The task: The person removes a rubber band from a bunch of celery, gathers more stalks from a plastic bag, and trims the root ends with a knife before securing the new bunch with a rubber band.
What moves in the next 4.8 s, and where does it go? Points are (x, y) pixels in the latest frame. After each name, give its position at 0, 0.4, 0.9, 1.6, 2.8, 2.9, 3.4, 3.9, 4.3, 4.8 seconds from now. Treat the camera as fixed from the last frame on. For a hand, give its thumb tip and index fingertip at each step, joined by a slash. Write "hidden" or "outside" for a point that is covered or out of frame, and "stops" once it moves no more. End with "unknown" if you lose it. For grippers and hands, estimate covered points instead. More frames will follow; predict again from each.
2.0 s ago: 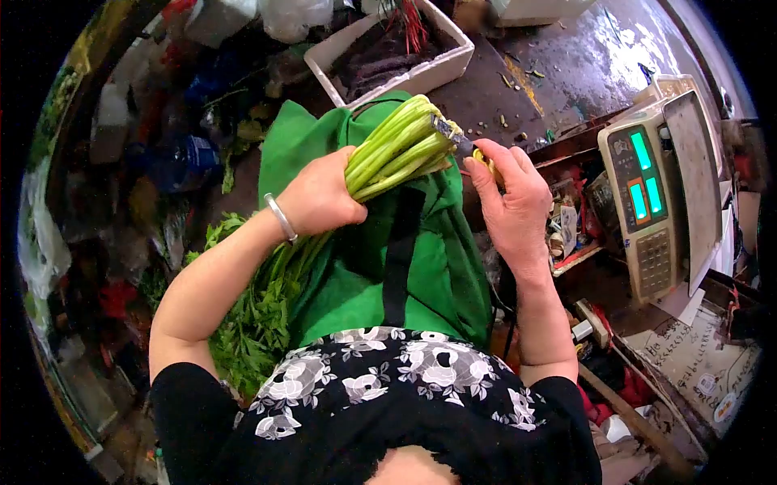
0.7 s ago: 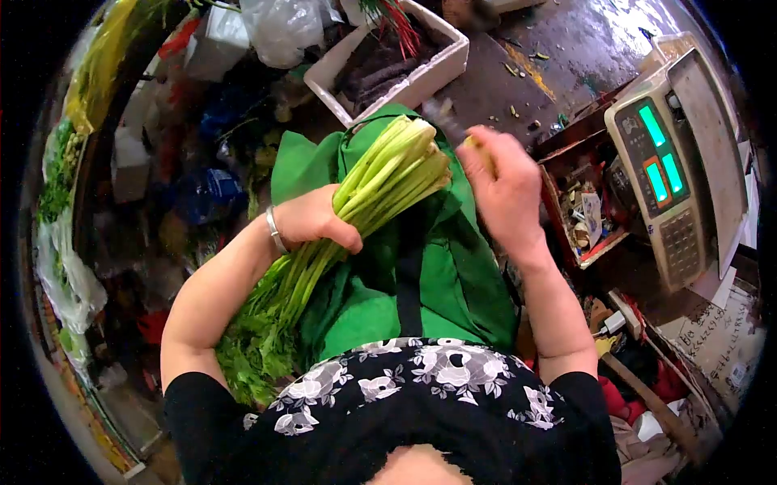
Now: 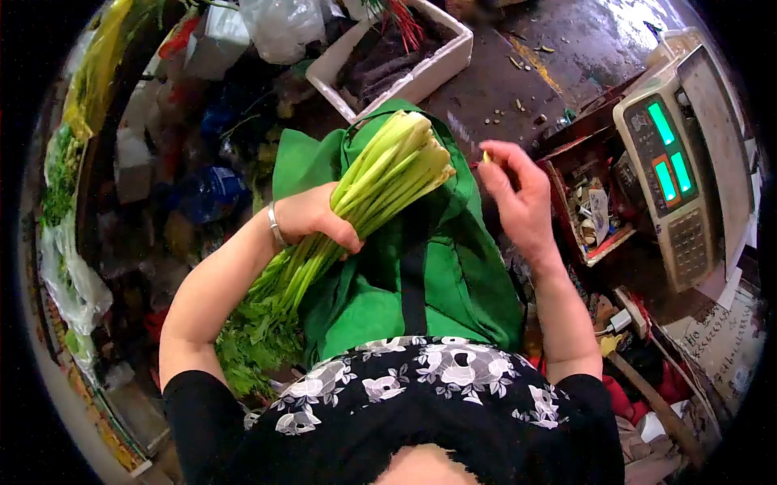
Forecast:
yellow-handled knife: (480, 152) (451, 211) (512, 191) (473, 213) (467, 182) (467, 183) (485, 176) (532, 143) (483, 191) (503, 180)
right hand: (483, 167)/(483, 151) (454, 223)/(458, 202) (517, 199)/(524, 180) (476, 224)/(482, 208) (464, 197)/(471, 176) (465, 196)/(472, 175) (486, 191)/(487, 171) (531, 152)/(525, 147) (489, 203)/(487, 191) (509, 191)/(507, 176)

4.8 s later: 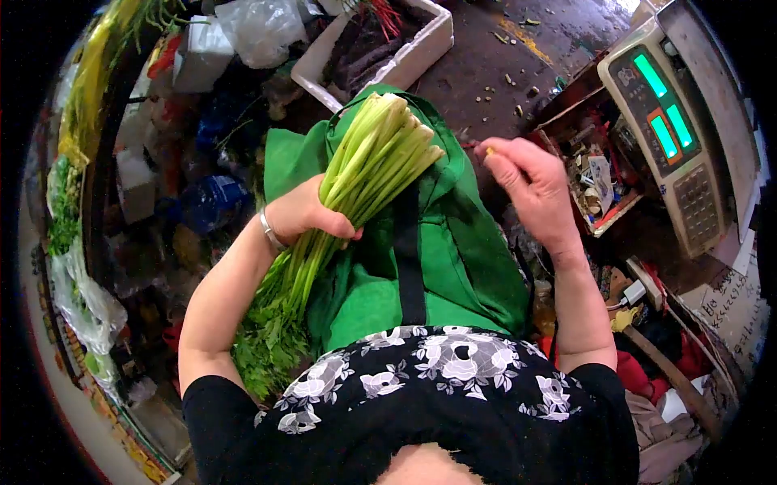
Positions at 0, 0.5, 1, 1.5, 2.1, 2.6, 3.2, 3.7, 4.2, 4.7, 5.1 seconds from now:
bunch of celery: (327, 216) (326, 216) (312, 211) (321, 223) (326, 229) (324, 232) (320, 233) (325, 232) (317, 229) (328, 218) (331, 218)
yellow-handled knife: (486, 149) (480, 147) (508, 131) (452, 181) (475, 177) (437, 212) (445, 194) (389, 183) (404, 176) (524, 174) (486, 193)
left hand: (352, 236)/(375, 195) (350, 235)/(374, 195) (325, 231)/(318, 185) (338, 206)/(338, 178) (343, 212)/(344, 177) (342, 216)/(340, 185) (345, 207)/(341, 189) (348, 203)/(343, 186) (344, 201)/(339, 183) (345, 220)/(346, 182) (347, 217)/(348, 189)
right hand: (492, 160)/(490, 146) (490, 156)/(484, 149) (508, 143)/(496, 136) (448, 200)/(455, 169) (481, 189)/(485, 165) (446, 229)/(445, 203) (442, 218)/(446, 184) (409, 190)/(404, 175) (404, 192)/(411, 180) (509, 183)/(510, 168) (480, 207)/(494, 192)

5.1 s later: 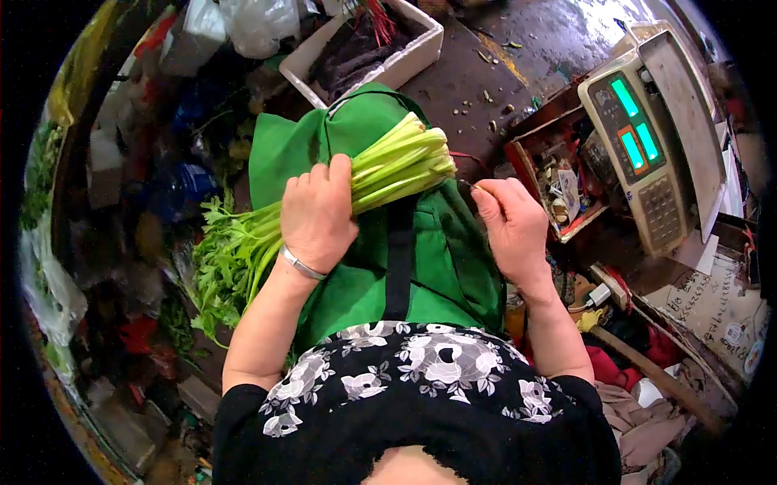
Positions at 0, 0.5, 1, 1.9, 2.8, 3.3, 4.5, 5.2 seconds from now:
bunch of celery: (321, 202) (320, 203) (317, 206) (317, 207) (319, 206) (316, 202) (262, 203) (264, 213)
yellow-handled knife: (475, 187) (463, 180) (451, 172) (458, 152) (455, 135) (501, 128) (432, 137) (557, 175)
left hand: (335, 204)/(342, 174) (334, 204)/(341, 174) (336, 212)/(344, 169) (340, 222)/(349, 150) (355, 215)/(348, 156) (359, 213)/(352, 160) (297, 229)/(307, 157) (286, 217)/(284, 167)
right hand: (469, 198)/(481, 187) (484, 208)/(490, 202) (445, 186)/(449, 159) (447, 169)/(453, 165) (442, 150)/(443, 142) (483, 144)/(485, 127) (406, 173)/(399, 142) (552, 174)/(559, 167)

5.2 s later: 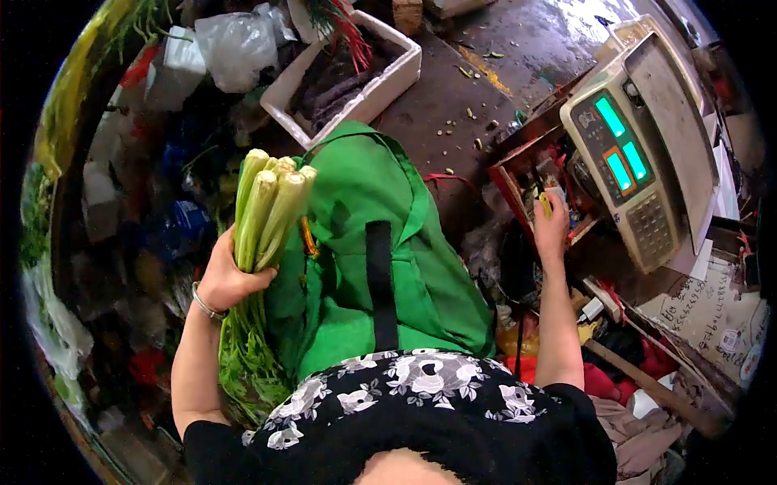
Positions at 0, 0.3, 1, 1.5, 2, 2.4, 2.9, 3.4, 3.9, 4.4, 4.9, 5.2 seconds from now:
bunch of celery: (253, 269) (244, 271) (225, 265) (216, 274) (223, 266) (252, 255) (289, 263) (296, 270) stops
yellow-handled knife: (543, 196) (528, 202) (528, 202) (528, 202) (528, 202) (528, 202) (528, 202) (528, 202) (528, 202) (528, 202) (528, 202) hidden
red twist tie: (444, 177) (444, 177) (444, 177) (443, 152) (440, 122) (491, 68) (452, 179) (410, 222) (422, 219) (434, 215) (450, 202) (449, 206)
left hand: (273, 273)/(267, 221) (270, 271)/(262, 220) (251, 266)/(250, 231) (244, 274)/(245, 242) (248, 267)/(250, 228) (281, 258)/(290, 207) (318, 264)/(316, 212) (335, 272)/(316, 222) (351, 277)/(318, 219) (348, 266)/(320, 220) stops
right hand: (537, 198)/(544, 189) (481, 183)/(482, 168) (444, 186)/(445, 173) (452, 184)/(449, 176) (441, 120)/(441, 122) (488, 83)/(488, 51) (479, 167)/(472, 158) (374, 209)/(395, 198) (368, 207)/(380, 205) (393, 181)/(406, 203) (409, 177)/(407, 191) (397, 192)/(396, 192)

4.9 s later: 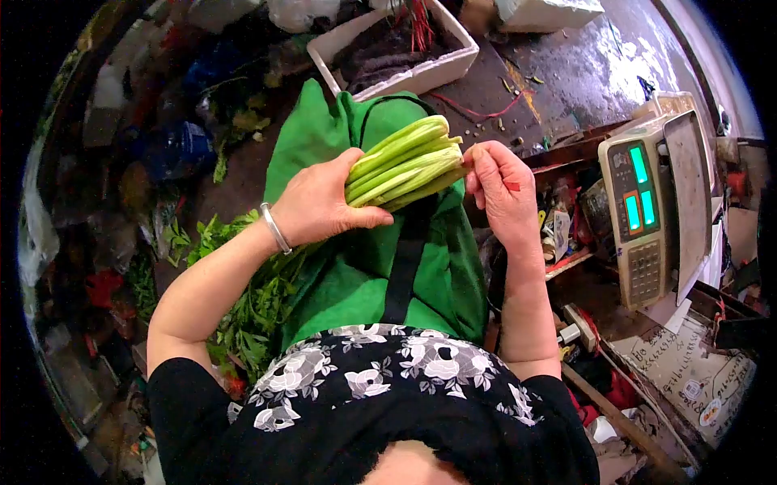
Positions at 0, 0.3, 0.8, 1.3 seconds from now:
red twist tie: (510, 186) (510, 188) (513, 175) (487, 190)
right hand: (474, 153)/(464, 166) (460, 163)/(455, 164) (461, 156)/(455, 158) (466, 161)/(467, 176)

